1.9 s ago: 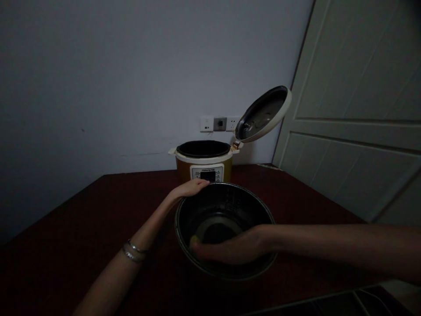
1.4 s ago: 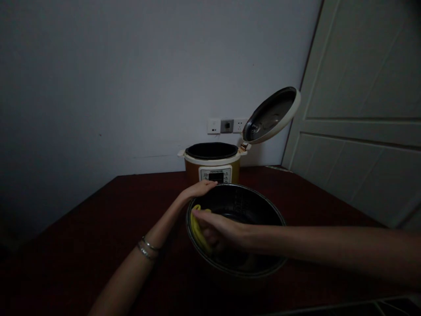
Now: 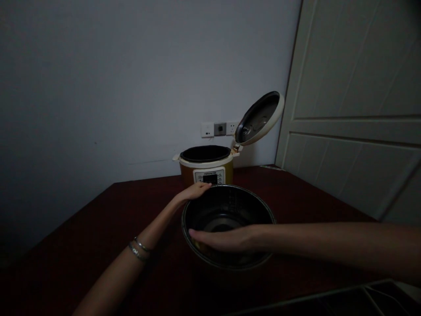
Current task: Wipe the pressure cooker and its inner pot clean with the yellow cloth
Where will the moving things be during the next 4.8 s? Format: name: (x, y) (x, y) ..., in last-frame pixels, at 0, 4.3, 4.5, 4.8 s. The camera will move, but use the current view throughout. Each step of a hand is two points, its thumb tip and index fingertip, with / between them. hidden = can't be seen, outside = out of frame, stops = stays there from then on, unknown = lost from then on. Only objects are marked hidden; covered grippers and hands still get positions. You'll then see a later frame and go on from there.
gold inner pot with dark interior: (228, 232) (220, 227) (220, 229) (220, 231)
yellow cloth with dark backing: hidden (237, 247) (220, 248) (207, 247)
left hand: (214, 185)/(212, 195) (250, 290)/(259, 297) (206, 292)/(220, 292) (200, 232)/(206, 241)

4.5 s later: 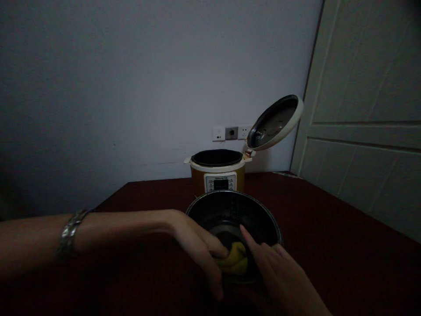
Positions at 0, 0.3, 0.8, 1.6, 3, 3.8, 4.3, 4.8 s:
yellow cloth with dark backing: (234, 260) (220, 257) (205, 248) (262, 229) (212, 285) (178, 269) (200, 210) (244, 214)
left hand: (220, 307)/(234, 308) (213, 240)/(218, 250) (198, 198)/(205, 205) (202, 194)/(208, 205) (197, 194)/(206, 200) unknown
right hand: (241, 272)/(240, 230) (233, 286)/(217, 248) (203, 260)/(201, 264) (266, 233)/(271, 234) outside/(207, 280) (181, 275)/(166, 256) (205, 205)/(193, 198) (250, 206)/(249, 210)

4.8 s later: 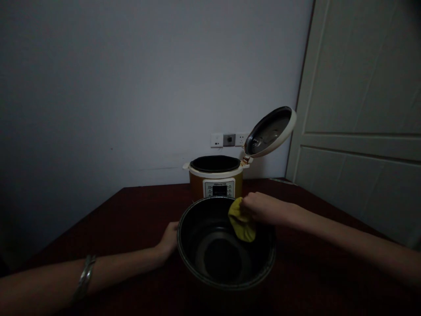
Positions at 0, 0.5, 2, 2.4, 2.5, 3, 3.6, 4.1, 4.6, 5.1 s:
gold inner pot with dark interior: (226, 248) (225, 247) (226, 246) (224, 246) (223, 246) (225, 250) (219, 249) (228, 246) (228, 237) (223, 229)
yellow cloth with dark backing: (243, 220) (259, 210) (286, 193) (289, 206) (288, 206) (282, 199) (221, 194) (212, 212) (212, 246) (208, 222)
left hand: (192, 232)/(193, 235) (194, 182)/(204, 181) (290, 270)/(258, 247) (276, 274)/(262, 268) (273, 269)/(260, 266) (212, 214)/(207, 234) (184, 222)/(191, 240) (187, 229)/(205, 236) (189, 231)/(202, 233) (189, 234)/(195, 242)
right hand: (249, 212)/(248, 217) (267, 202)/(256, 199) (294, 185)/(278, 179) (294, 197)/(277, 192) (295, 198)/(276, 192) (290, 193)/(279, 190) (228, 201)/(203, 194) (213, 232)/(196, 202) (215, 303)/(188, 248) (213, 246)/(189, 216)

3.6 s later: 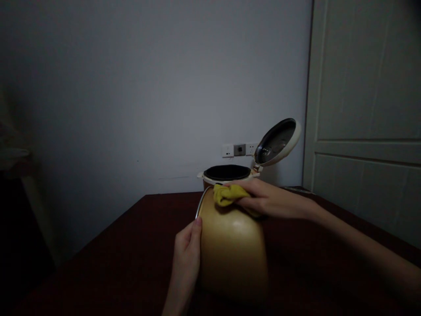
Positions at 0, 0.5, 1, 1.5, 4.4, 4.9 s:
gold inner pot with dark interior: (232, 245) (239, 242) (239, 235) (235, 228) stops
yellow cloth with dark backing: (231, 196) (224, 211) (225, 235) (221, 217) (274, 241) (236, 273)
left hand: (203, 217)/(209, 235) (206, 222)/(219, 231) (207, 224)/(217, 230) (207, 226)/(212, 236) (210, 224)/(214, 214) (203, 217)/(214, 207)
right hand: (236, 202)/(217, 196) (225, 226)/(212, 203) (228, 276)/(207, 235) (226, 235)/(207, 212) (274, 258)/(278, 239) (251, 306)/(225, 288)

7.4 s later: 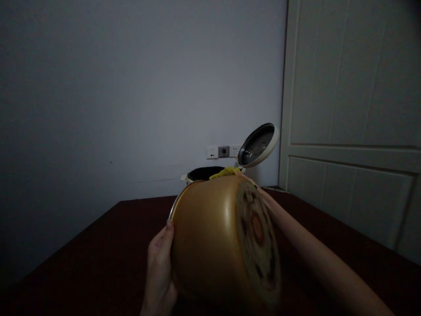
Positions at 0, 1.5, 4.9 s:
gold inner pot with dark interior: (222, 243) (214, 229) (216, 230)
yellow cloth with dark backing: (227, 173) (227, 264) hidden
left hand: (180, 221)/(184, 220) (178, 223)/(188, 213) (176, 231)/(183, 216)
right hand: (232, 170)/(224, 182) (234, 285)/(213, 282) unknown

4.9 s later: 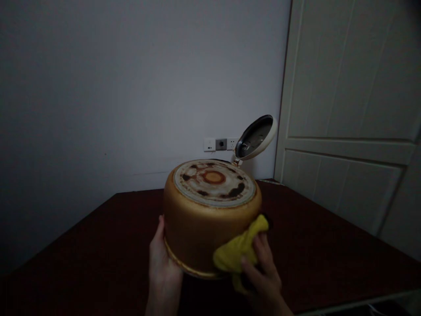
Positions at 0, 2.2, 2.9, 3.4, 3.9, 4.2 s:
gold inner pot with dark interior: (212, 219) (222, 244) (215, 231) (208, 222) (216, 243) (214, 243)
yellow cloth with dark backing: hidden (234, 171) (219, 208) (201, 254) (196, 191) (217, 174)
left hand: (172, 220)/(179, 207) (170, 221)/(178, 216) (177, 226)/(185, 213) (167, 217)/(180, 213) (174, 221)/(182, 222) (168, 227)/(176, 222)

